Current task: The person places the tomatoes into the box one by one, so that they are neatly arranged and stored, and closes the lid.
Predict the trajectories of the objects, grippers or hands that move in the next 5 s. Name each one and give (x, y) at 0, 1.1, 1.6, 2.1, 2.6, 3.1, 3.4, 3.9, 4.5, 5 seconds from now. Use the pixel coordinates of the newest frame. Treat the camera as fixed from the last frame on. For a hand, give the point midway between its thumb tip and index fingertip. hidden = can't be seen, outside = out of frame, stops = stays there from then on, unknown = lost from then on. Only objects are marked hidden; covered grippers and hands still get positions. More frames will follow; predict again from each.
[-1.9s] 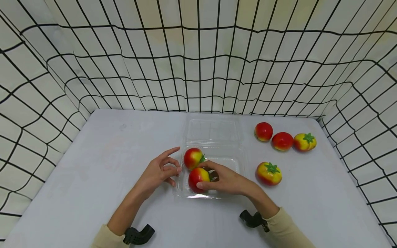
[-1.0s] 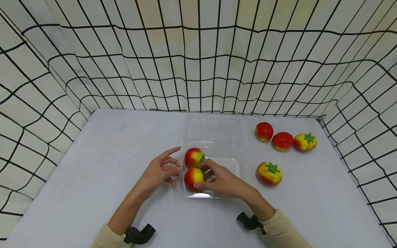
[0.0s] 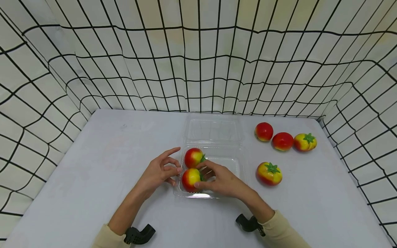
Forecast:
right hand: (187, 178) (189, 178) (196, 172) (213, 161) (228, 153) (240, 153) (244, 155) (250, 158) (254, 164) (255, 171)

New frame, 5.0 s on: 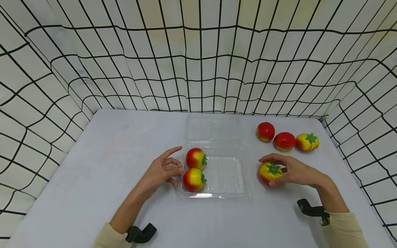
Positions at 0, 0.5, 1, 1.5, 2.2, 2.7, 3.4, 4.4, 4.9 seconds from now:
red and yellow toy tomato: (270, 174) (271, 173) (269, 167) (268, 157) (262, 151) (253, 150) (245, 149) (235, 150) (229, 153)
right hand: (257, 171) (258, 173) (258, 165) (257, 156) (253, 146) (245, 147) (236, 147) (228, 148) (222, 151)

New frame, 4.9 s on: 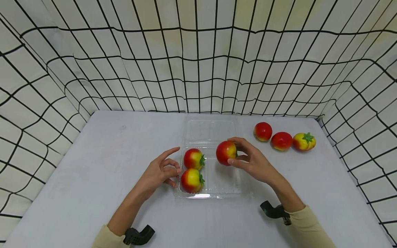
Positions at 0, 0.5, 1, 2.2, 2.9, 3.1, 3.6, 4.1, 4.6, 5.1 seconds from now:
red and yellow toy tomato: (226, 153) (221, 155) (218, 157) (213, 160) stops
right hand: (220, 151) (215, 153) (212, 156) (206, 158) (205, 159) (205, 158) (205, 158) (206, 158) (209, 155) (215, 150)

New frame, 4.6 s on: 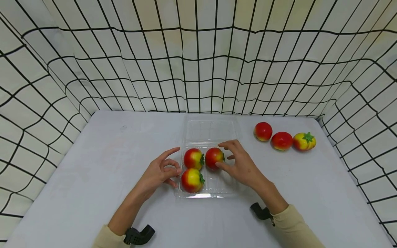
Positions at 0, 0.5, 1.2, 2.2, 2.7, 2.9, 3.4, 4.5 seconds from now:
right hand: (209, 155) (216, 150) (232, 139) (247, 132) (252, 130) (253, 130) (254, 130) (250, 132)

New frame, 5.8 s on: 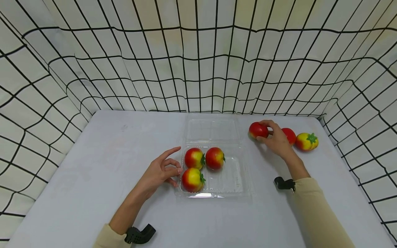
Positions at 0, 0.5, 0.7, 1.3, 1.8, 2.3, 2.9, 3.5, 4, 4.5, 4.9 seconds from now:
red and yellow toy tomato: (258, 132) (258, 133) (259, 133) (258, 134) (257, 136) (255, 139) (252, 141) (249, 144) (245, 145) (240, 149) (238, 152)
right hand: (250, 131) (251, 132) (252, 131) (251, 130) (248, 131) (246, 134) (244, 137) (240, 140) (238, 142) (233, 146) (230, 148)

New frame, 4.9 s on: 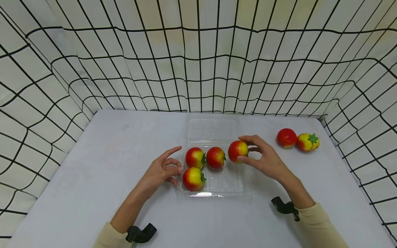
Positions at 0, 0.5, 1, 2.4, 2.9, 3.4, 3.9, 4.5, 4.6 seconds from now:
red and yellow toy tomato: (238, 152) (235, 155) (232, 157) stops
right hand: (231, 148) (228, 152) (224, 155) (224, 156) (226, 155) (232, 149) (241, 142) (255, 136) (258, 135)

